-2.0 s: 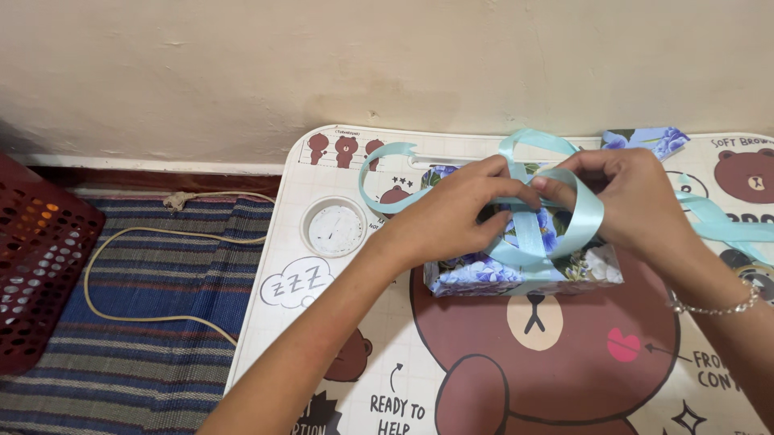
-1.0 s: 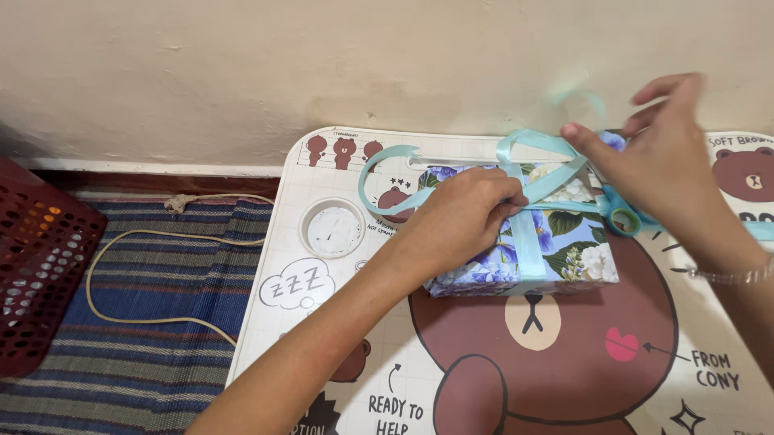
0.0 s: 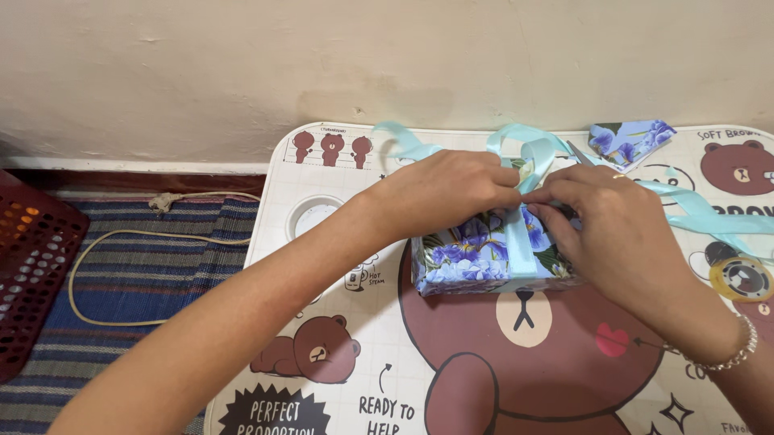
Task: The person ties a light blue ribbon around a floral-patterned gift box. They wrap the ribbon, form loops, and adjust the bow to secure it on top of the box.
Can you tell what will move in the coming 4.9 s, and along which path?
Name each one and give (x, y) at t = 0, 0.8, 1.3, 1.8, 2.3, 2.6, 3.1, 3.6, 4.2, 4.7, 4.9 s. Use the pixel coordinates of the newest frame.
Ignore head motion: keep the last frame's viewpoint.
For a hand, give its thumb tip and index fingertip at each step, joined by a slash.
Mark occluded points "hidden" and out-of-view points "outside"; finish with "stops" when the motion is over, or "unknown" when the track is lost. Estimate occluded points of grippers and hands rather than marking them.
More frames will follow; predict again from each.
light blue satin ribbon: (520, 199) (525, 201) (515, 201) (509, 201) (505, 196) (509, 191) (514, 198) (510, 193) (505, 195) (514, 200) (510, 201)
left hand: (492, 206)/(510, 203) (498, 209)/(514, 199) (489, 191)/(521, 177) (489, 220)/(498, 187) (506, 194)/(503, 178) (509, 190)/(505, 175) (488, 216)/(491, 198) (491, 206)/(492, 197) (495, 207)/(490, 196) (506, 199)/(491, 201) (505, 188)/(505, 186)
right hand: (540, 210)/(539, 200) (540, 219)/(538, 196) (530, 215)/(531, 200) (531, 218)/(531, 199) (524, 214)/(519, 190) (489, 218)/(518, 189) (510, 199)/(513, 191) (511, 195)/(516, 194) (518, 199)/(516, 183) (502, 217)/(511, 191) (507, 203)/(514, 191)

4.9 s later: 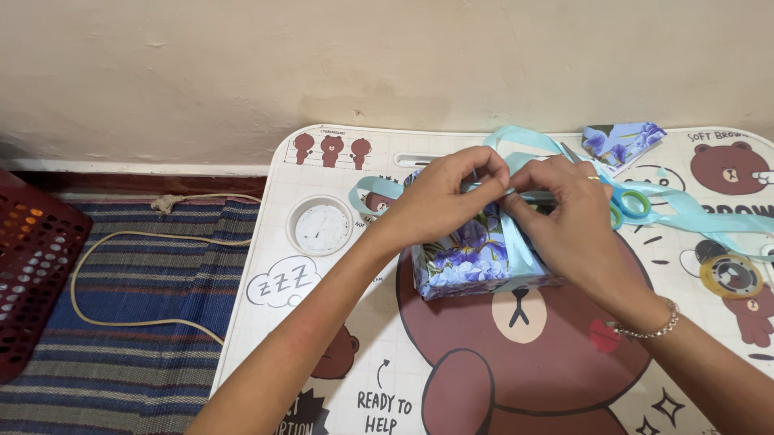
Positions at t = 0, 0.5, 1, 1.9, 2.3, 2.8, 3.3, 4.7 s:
floral-wrapped gift box: (505, 234) (503, 252) (498, 257) (516, 251) (524, 250) (537, 254) (540, 255) (552, 267)
light blue satin ribbon: (508, 198) (506, 210) (500, 221) (503, 238) (519, 233) (536, 235) (546, 231) (549, 224)
left hand: (503, 186)/(503, 184) (487, 224)/(492, 197) (495, 203)/(509, 170) (470, 251)/(476, 230) (508, 225)/(511, 210) (524, 217)/(521, 197) (524, 210)/(522, 192) (536, 215)/(534, 207)
right hand: (505, 201)/(511, 189) (530, 187)/(514, 184) (528, 245)/(526, 239) (567, 203)/(549, 217) (583, 197)/(566, 207) (606, 196)/(589, 199) (592, 214)/(583, 217) (576, 177)/(560, 199)

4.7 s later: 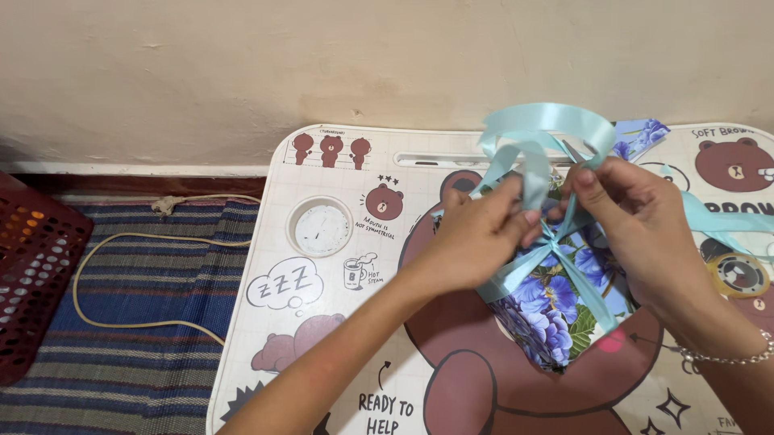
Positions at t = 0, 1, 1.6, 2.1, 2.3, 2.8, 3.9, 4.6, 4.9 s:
light blue satin ribbon: (551, 224) (565, 209) (553, 210) (552, 231) (548, 232) (545, 235) (560, 207) (555, 213) (550, 207)
left hand: (537, 215)/(535, 206) (568, 221)/(558, 223) (548, 211)/(551, 221) (553, 222)/(557, 210) (542, 236)/(553, 213) (550, 233)/(561, 187) (595, 160)/(620, 137) (585, 154)/(538, 150) (568, 186)/(543, 192)
right hand: (579, 176)/(562, 198) (572, 243)/(578, 218) (570, 229)/(576, 215) (589, 236)/(587, 221) (589, 237)/(586, 223) (582, 259)/(566, 237) (565, 203)/(557, 229) (557, 207)/(551, 219) (555, 209)/(554, 222)

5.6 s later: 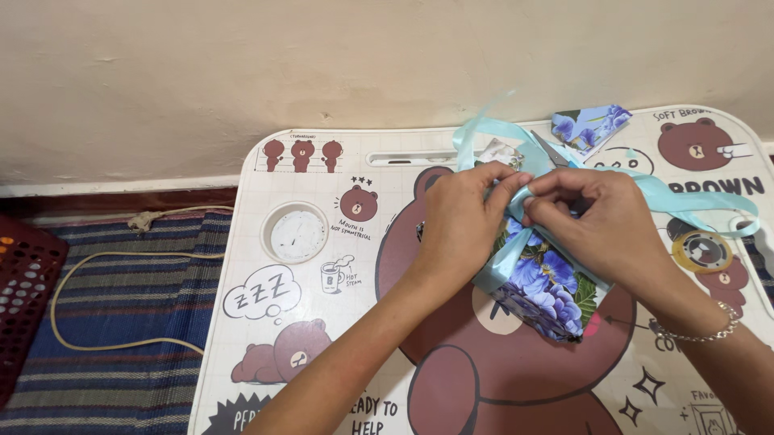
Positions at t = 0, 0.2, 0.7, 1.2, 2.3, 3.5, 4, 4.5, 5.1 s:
floral-wrapped gift box: (526, 248) (527, 250) (527, 249) (526, 249) (543, 244) (541, 241) (535, 241) (539, 240) (521, 219)
light blue satin ribbon: (519, 208) (521, 221) (528, 213) (532, 207) (538, 205) (542, 206) (537, 206) (541, 208) (510, 196)
left hand: (525, 177)/(519, 186) (537, 194)/(520, 207) (531, 195)/(522, 207) (536, 181)/(538, 202) (545, 175)/(540, 200) (498, 186)/(488, 171) (488, 195)/(478, 181) (491, 190)/(480, 177) (463, 170)/(447, 127)
right hand: (534, 205)/(523, 199) (535, 205)/(527, 198) (544, 195)/(582, 167) (544, 209)/(545, 179) (665, 112)/(675, 106) (577, 187)/(590, 196) (585, 188)/(598, 194) (589, 192)/(596, 185) (540, 187)/(543, 170)

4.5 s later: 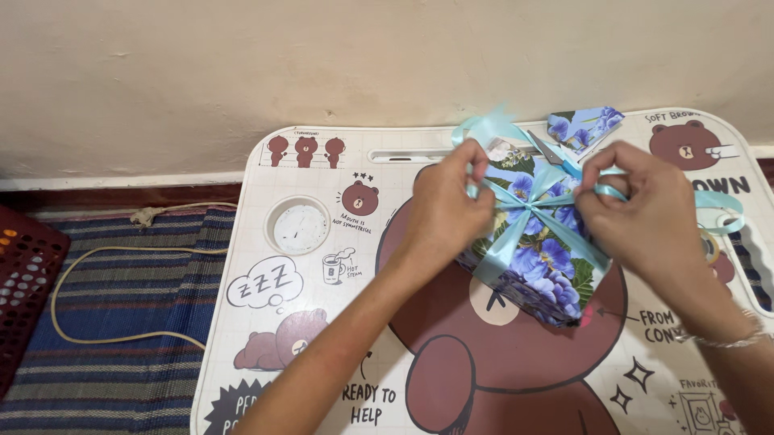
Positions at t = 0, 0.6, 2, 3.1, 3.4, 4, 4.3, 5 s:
floral-wrapped gift box: (528, 236) (511, 215) (528, 232) (526, 222) (522, 221) (516, 218) (518, 209) (528, 249)
light blue satin ribbon: (531, 205) (501, 193) (525, 216) (535, 200) (531, 199) (521, 196) (521, 180) (533, 242)
left hand: (482, 187)/(472, 175) (456, 168)/(440, 127) (489, 226)/(527, 215) (561, 163)/(551, 153) (550, 152)/(549, 134) (542, 148)/(539, 133) (513, 128)/(502, 124) (472, 144)/(476, 160)
right hand: (577, 190)/(583, 183) (529, 185)/(533, 169) (542, 156)/(547, 164) (540, 161)/(543, 147) (542, 169)/(533, 166) (521, 204)/(521, 146) (545, 276)/(527, 138) (568, 179)/(551, 192)

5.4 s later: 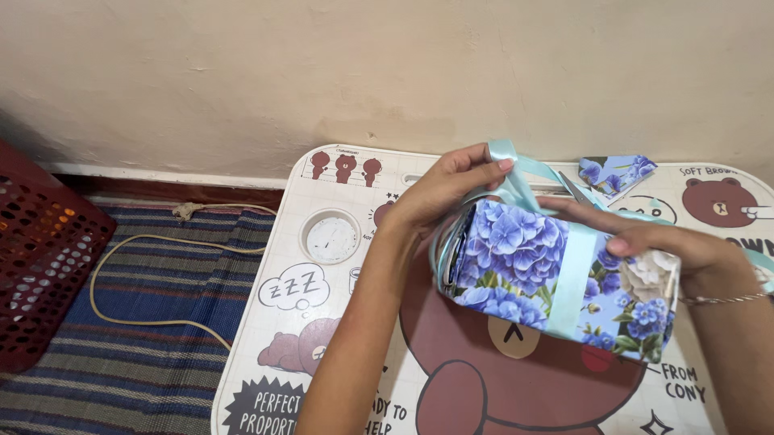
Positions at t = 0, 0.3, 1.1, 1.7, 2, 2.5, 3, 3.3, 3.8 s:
floral-wrapped gift box: (560, 278) (534, 246) (526, 255) stops
light blue satin ribbon: (532, 208) (549, 209) (534, 223) (538, 230) (539, 234) (532, 234) stops
left hand: (508, 162)/(507, 173) (531, 158)/(526, 165) (535, 221)/(510, 206) (550, 195)/(531, 189) (510, 173)/(473, 151) (506, 246)/(503, 227) (497, 259)/(501, 228) (504, 236)/(502, 223) (482, 228)/(501, 212)
right hand: (619, 253)/(561, 214) (553, 289)/(550, 193) (556, 203)/(550, 199) (560, 187)/(594, 158) (584, 209)/(569, 182) (561, 240)/(563, 234) (560, 244)/(561, 236) (568, 255)/(587, 254) (562, 241)/(576, 232)

